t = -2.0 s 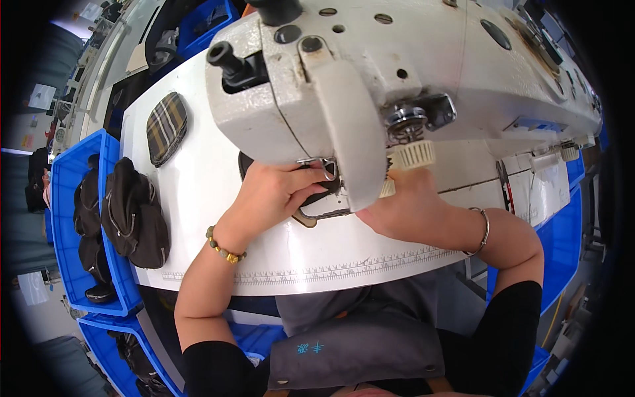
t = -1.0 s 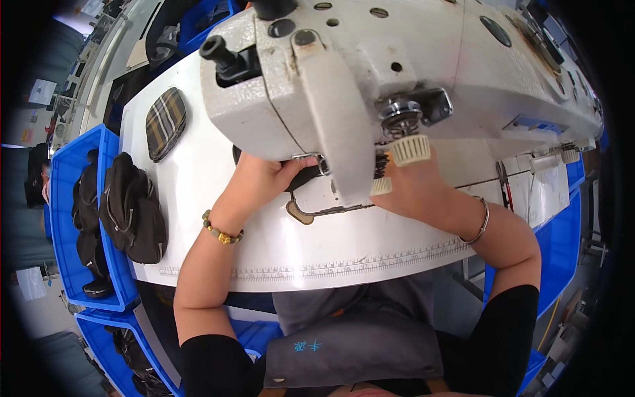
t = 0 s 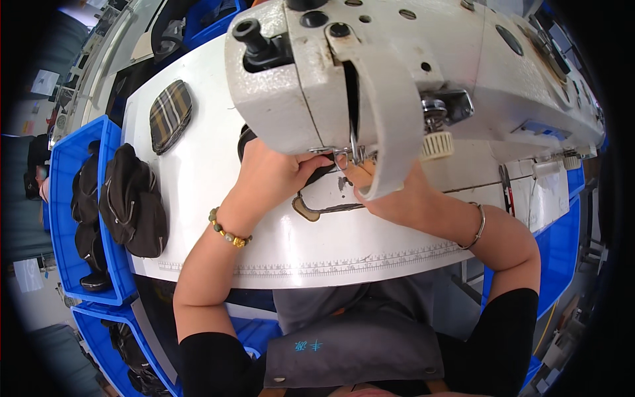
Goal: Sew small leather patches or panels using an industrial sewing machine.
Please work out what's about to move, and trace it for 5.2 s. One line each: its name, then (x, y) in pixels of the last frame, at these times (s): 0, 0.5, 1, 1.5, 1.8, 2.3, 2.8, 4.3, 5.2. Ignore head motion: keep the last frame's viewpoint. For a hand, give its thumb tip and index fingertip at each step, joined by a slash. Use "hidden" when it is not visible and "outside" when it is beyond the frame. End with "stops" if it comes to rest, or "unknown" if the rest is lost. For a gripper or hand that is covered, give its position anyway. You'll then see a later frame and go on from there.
black zippered pouch with plaid panel: (293, 161) (287, 174) (291, 202) (300, 209) (303, 209) (309, 208) (309, 206) (309, 202) (311, 185)
left hand: (323, 162)/(324, 149) (320, 159)/(324, 145) (317, 155)/(312, 138) (327, 167)/(314, 141) (327, 167)/(314, 140) (322, 165)/(312, 145) (325, 153)/(312, 141) (319, 190)/(317, 164) (328, 209)/(336, 193)
right hand: (356, 182)/(344, 166) (355, 187)/(348, 173) (355, 202)/(332, 186) (355, 207)/(359, 203) (355, 203)/(358, 198) (353, 192)/(366, 193) (354, 194)/(358, 191) (350, 219)/(345, 206) (356, 239)/(355, 224)

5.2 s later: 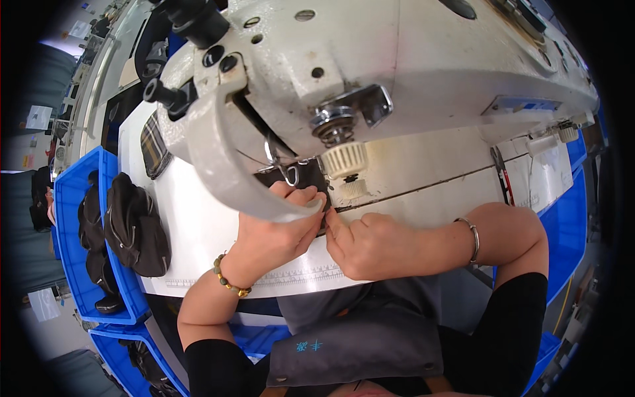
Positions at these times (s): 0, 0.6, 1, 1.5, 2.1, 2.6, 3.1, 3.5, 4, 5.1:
left hand: (315, 215)/(320, 199) (298, 187)/(298, 173) (290, 172)/(291, 166) (294, 195)/(308, 186) (294, 204)/(314, 186) (297, 187)/(310, 173) (290, 198)/(305, 180) (296, 195)/(307, 176) (308, 194)/(314, 169) (311, 204)/(313, 182)
right hand: (347, 242)/(345, 227) (347, 217)/(350, 211) (346, 217)/(348, 210) (345, 216)/(343, 206) (342, 226)/(329, 209) (340, 212)/(339, 205) (335, 209)/(335, 203) (330, 224)/(327, 211) (334, 211)/(329, 204) (338, 215)/(342, 211)

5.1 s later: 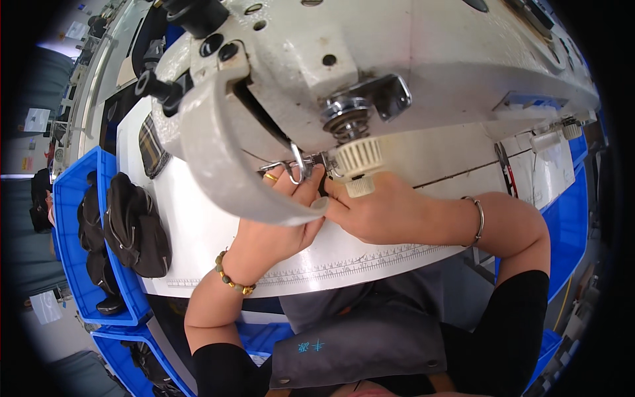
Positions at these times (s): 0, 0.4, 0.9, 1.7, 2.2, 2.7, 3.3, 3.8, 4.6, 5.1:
black zippered pouch with plaid panel: (296, 185) (293, 187) (292, 182) (298, 182) (281, 183) (297, 176) (297, 181) (293, 187) (288, 190) (293, 193)
left hand: (315, 200)/(316, 178) (268, 188)/(274, 172) (295, 210)/(308, 196) (311, 213)/(326, 200) (304, 196)/(318, 183) (286, 186)/(293, 174) (301, 189)/(307, 171) (306, 189)/(302, 179) (316, 200)/(316, 173) (320, 194)/(315, 169)
right hand: (342, 212)/(346, 208) (343, 208)/(346, 204) (346, 227)/(348, 221) (349, 239)/(351, 231) (347, 216)/(348, 212) (343, 201)/(342, 194) (340, 202)/(333, 189) (341, 206)/(340, 200) (339, 210)/(341, 206) (344, 201)/(340, 192)

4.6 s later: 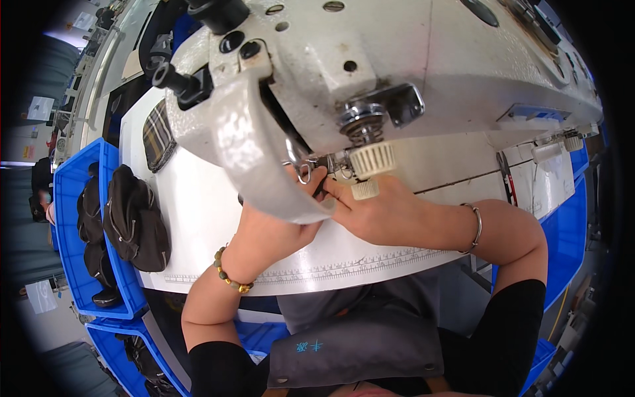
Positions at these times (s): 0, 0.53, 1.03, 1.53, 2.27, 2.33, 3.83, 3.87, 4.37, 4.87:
black zippered pouch with plaid panel: (290, 191) (294, 193) (300, 201) (294, 208) (295, 196) (295, 194) (553, 243) stops
plaid fabric panel: (160, 135) (160, 135) (160, 135) (160, 135) (160, 135) (160, 135) (151, 138) (150, 142) (206, 231) (242, 225)
left hand: (317, 201)/(319, 175) (321, 195)/(318, 171) (293, 184)/(290, 170) (305, 185)/(290, 167) (287, 168)/(278, 154) (275, 165)/(267, 155) (175, 134)/(172, 136) (173, 135)/(171, 138) (221, 204)/(209, 199) (122, 219)/(120, 222)
right hand: (340, 212)/(342, 208) (345, 204)/(342, 195) (348, 204)/(341, 195) (341, 221)/(335, 207) (341, 207)/(340, 196) (338, 205)/(340, 194) (519, 237)/(526, 229) (509, 238)/(516, 230) (324, 275)/(303, 233) (301, 267)/(283, 221)

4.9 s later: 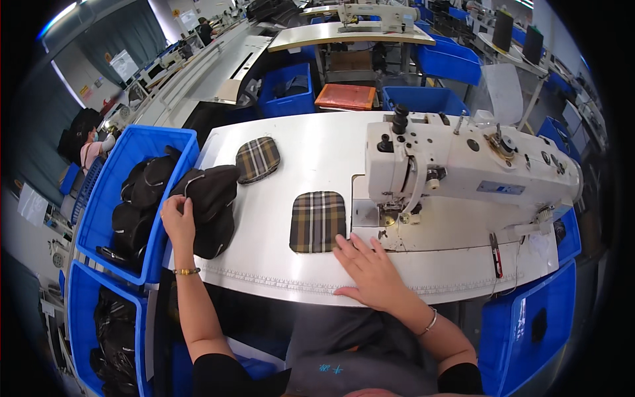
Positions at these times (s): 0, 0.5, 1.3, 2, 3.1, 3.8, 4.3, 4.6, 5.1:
plaid fabric panel: (319, 221) (319, 221) (319, 221) (319, 221) (349, 231) hidden hidden hidden hidden
black zippered pouch piece: (206, 194) (314, 307) (360, 349) (346, 332) (329, 251) (345, 251) stops
left hand: (188, 201)/(184, 202) (300, 301)/(304, 276) (329, 347)/(334, 342) (310, 315)/(337, 327) (345, 219)/(338, 223) (360, 223)/(362, 207) (359, 222)/(359, 210) (364, 218)/(357, 207) (371, 214)/(363, 202)
right hand: (338, 292)/(340, 251) (350, 288)/(345, 289) (365, 318)/(368, 330) (364, 329)/(364, 321) (370, 261)/(368, 251) (380, 262)/(378, 255) (377, 268)/(376, 260) stops

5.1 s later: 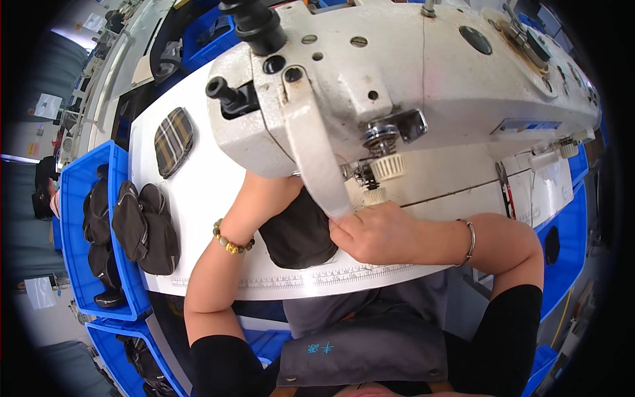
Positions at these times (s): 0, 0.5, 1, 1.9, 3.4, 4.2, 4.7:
plaid fabric panel: hidden hidden hidden (325, 208) (310, 190) hidden hidden
black zippered pouch piece: (299, 226) (301, 205) (301, 199) (296, 183) (297, 189) (304, 183) (303, 192)
left hand: (319, 167)/(306, 151) (308, 148)/(316, 127) (300, 147)/(303, 124) (299, 194)/(309, 184) (320, 204)/(323, 189) (316, 187)/(314, 176) (323, 190)/(316, 178)
right hand: (347, 235)/(345, 225) (354, 209)/(341, 194) (365, 193)/(341, 183) (350, 188)/(343, 183) (358, 225)/(357, 218) (357, 214)/(363, 213) (358, 205)/(358, 200)

